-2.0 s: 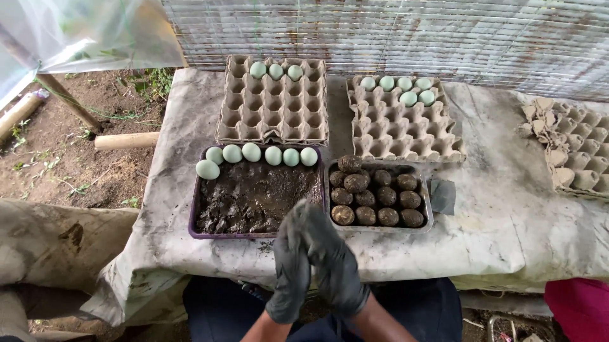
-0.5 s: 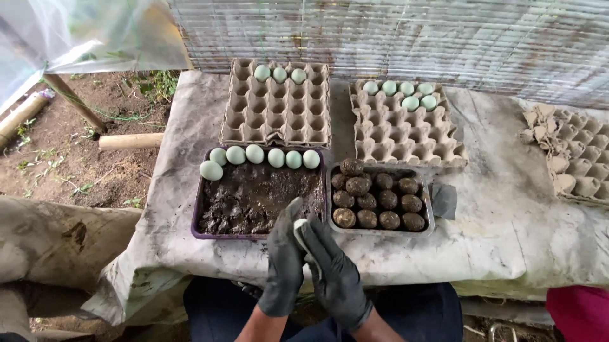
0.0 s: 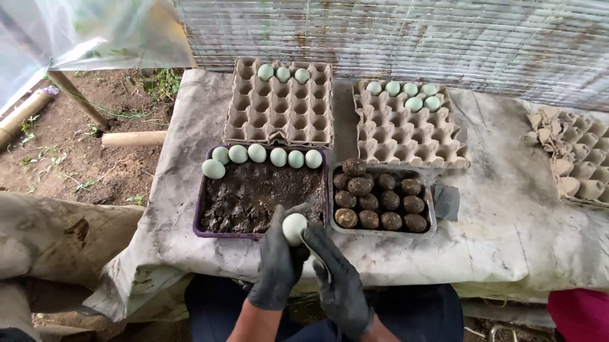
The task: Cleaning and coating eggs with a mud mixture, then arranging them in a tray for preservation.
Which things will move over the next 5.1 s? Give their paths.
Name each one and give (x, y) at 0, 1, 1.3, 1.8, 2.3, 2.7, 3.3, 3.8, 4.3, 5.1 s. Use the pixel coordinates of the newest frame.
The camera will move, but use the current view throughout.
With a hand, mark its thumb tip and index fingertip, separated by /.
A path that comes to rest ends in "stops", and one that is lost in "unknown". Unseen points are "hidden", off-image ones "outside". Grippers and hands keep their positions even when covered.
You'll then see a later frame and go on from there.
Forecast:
pale blue-green egg: (295, 228) hidden hidden (314, 247) (305, 224) (305, 223) (308, 236) (314, 225) (310, 220) (318, 223)
left hand: (287, 212)/(304, 204) (303, 227)/(315, 207) (305, 232)/(306, 211) (295, 222)/(304, 203) (300, 216)/(314, 216) (287, 213)/(309, 217) (290, 222)/(286, 211) (293, 213)/(313, 212) (299, 219)/(298, 211) (321, 228)/(320, 201)
right hand: (319, 259)/(312, 230) (324, 243)/(313, 214) (318, 243)/(316, 211) (322, 236)/(309, 209) (309, 266)/(310, 232) (309, 265)/(303, 235) (320, 251)/(311, 221) (314, 268)/(308, 235) (317, 253)/(319, 219) (360, 236)/(357, 211)

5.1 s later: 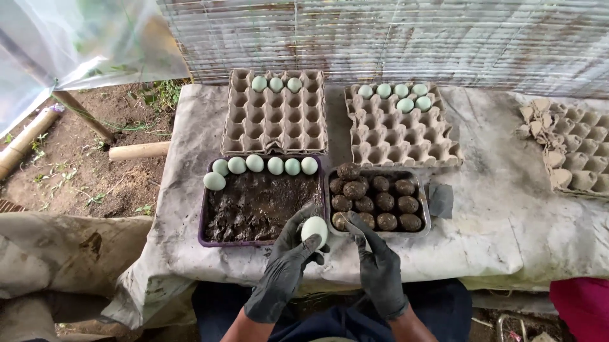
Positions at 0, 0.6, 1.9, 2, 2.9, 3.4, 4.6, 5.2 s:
pale blue-green egg: (314, 232) (311, 231) (311, 205) (310, 207) (316, 215) (304, 202) (310, 220) (302, 222)
small gray sandpaper piece: (350, 226) hidden hidden hidden (322, 193) hidden (333, 196) (325, 214)
left hand: (317, 237)/(315, 210) (320, 249)/(311, 215) (322, 225)/(310, 190) (317, 226)/(308, 190) (325, 231)/(314, 196) (310, 220)/(304, 193) (312, 236)/(310, 206) (298, 209)/(314, 206)
right hand: (353, 242)/(349, 219) (324, 242)/(318, 213) (329, 223)/(321, 196) (325, 225)/(318, 196) (328, 227)/(320, 195) (331, 243)/(306, 205) (339, 221)/(337, 194) (333, 238)/(332, 210)

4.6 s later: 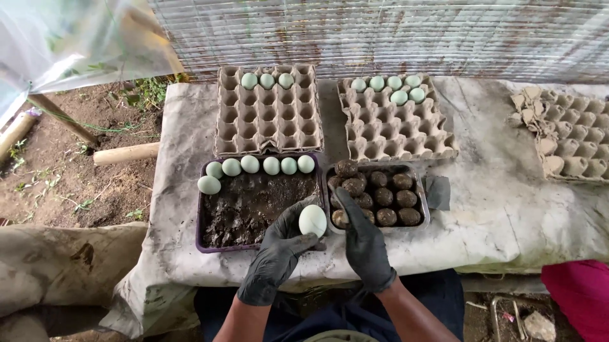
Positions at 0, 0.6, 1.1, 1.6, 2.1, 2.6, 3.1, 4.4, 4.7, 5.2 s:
pale blue-green egg: (312, 221) (304, 223) (300, 217) (303, 223) (302, 223) (300, 221) (298, 220) hidden (298, 213) (296, 216)
small gray sandpaper piece: (335, 197) (328, 215) (316, 210) (304, 204) (311, 207) hidden hidden hidden hidden hidden
left hand: (316, 238)/(310, 206) (299, 211)/(315, 206) (295, 210)/(302, 210) (289, 207)/(293, 206) (299, 209)/(303, 211) (296, 212)/(305, 222) (283, 208)/(284, 200) (292, 206)/(308, 209) (280, 202)/(303, 207) (299, 214)/(285, 200)
right hand: (342, 222)/(339, 194) (337, 239)/(334, 211) (311, 242)/(306, 213) (318, 239)/(313, 209) (319, 236)/(316, 210) (313, 238)/(306, 209) (310, 251)/(301, 222) (314, 232)/(305, 206) (311, 241)/(307, 212) (329, 235)/(318, 211)

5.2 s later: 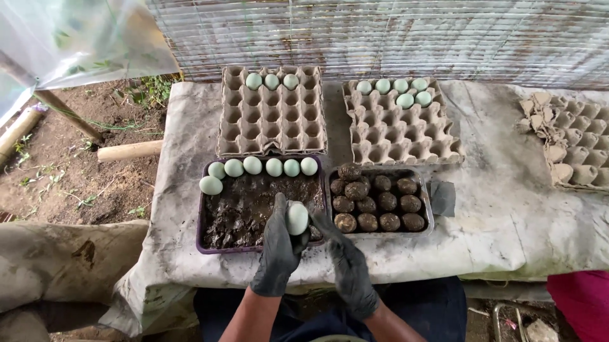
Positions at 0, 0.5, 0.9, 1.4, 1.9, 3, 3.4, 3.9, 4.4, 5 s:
small gray sandpaper piece: hidden hidden (312, 209) hidden hidden (310, 210) (303, 220) (293, 234) (305, 205) (311, 211)
left hand: (300, 216)/(286, 201) (285, 203)/(299, 218) (291, 207)/(306, 205) (288, 202)/(294, 187) (292, 211)/(303, 225) (280, 202)/(294, 182) (279, 203)/(289, 185) (278, 200)/(311, 202) (275, 198)/(291, 184) (291, 206)/(304, 202)
right hand: (330, 239)/(320, 213) (314, 240)/(311, 208) (322, 231)/(310, 206) (313, 251)/(304, 223) (311, 233)/(305, 205) (321, 237)/(315, 214) (318, 245)/(314, 220) (298, 249)/(294, 224) (315, 232)/(309, 206) (319, 241)/(315, 212)

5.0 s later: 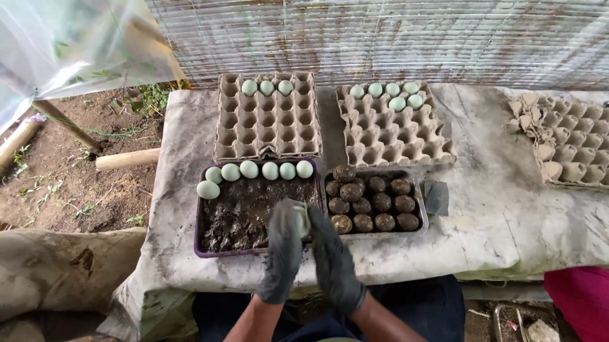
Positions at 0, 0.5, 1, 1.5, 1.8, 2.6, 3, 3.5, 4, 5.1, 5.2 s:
pale blue-green egg: (301, 222) (304, 227) (296, 216) (319, 230) (316, 228) (309, 221) (301, 220) (306, 220) (302, 215) (309, 219) (310, 220)
small gray sandpaper piece: (305, 213) (308, 208) (311, 204) (313, 200) (314, 201) (315, 205) hidden hidden hidden (322, 198) hidden
left hand: (286, 209)/(299, 205) (297, 219)/(297, 206) (283, 207)/(289, 197) (314, 214)/(325, 216) (286, 214)/(298, 203) (306, 205)/(298, 211) (285, 207)/(296, 203) (299, 215)/(311, 220) (290, 204)/(308, 202) (312, 219)/(327, 210) (298, 212)/(323, 213)
right hand: (314, 242)/(309, 214) (323, 221)/(318, 194) (310, 250)/(305, 221) (329, 220)/(323, 201) (314, 248)/(305, 221) (330, 241)/(324, 210) (317, 253)/(305, 223) (330, 248)/(321, 218) (313, 248)/(316, 217) (327, 233)/(323, 203) (320, 248)/(318, 217)

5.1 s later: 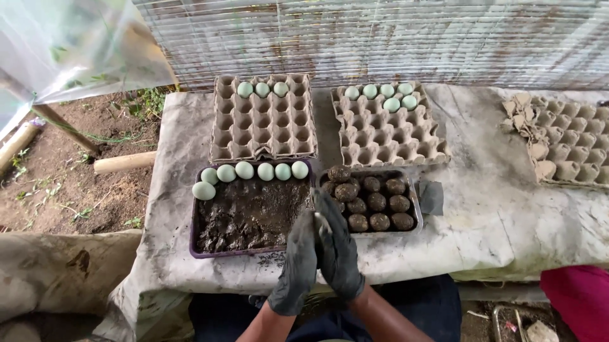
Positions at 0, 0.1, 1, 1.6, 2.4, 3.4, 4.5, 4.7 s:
pale blue-green egg: (304, 219) (304, 219) (309, 214) (308, 216) (307, 218) (315, 230) (307, 216) (303, 208)
small gray sandpaper piece: (315, 197) hidden hidden hidden (307, 231) (313, 207) (321, 207) hidden
left hand: (306, 218)/(322, 209) (293, 211)/(318, 213) (293, 208)/(309, 210) (300, 215)/(292, 190) (292, 202)/(320, 208) (300, 200)/(310, 183) (309, 208)/(310, 202) (290, 197)/(316, 204)
right hand: (320, 231)/(316, 201) (313, 247)/(311, 215) (313, 258)/(313, 223) (320, 238)/(307, 216) (316, 251)/(308, 219) (322, 217)/(312, 202) (324, 234)/(321, 205) (312, 246)/(304, 215)

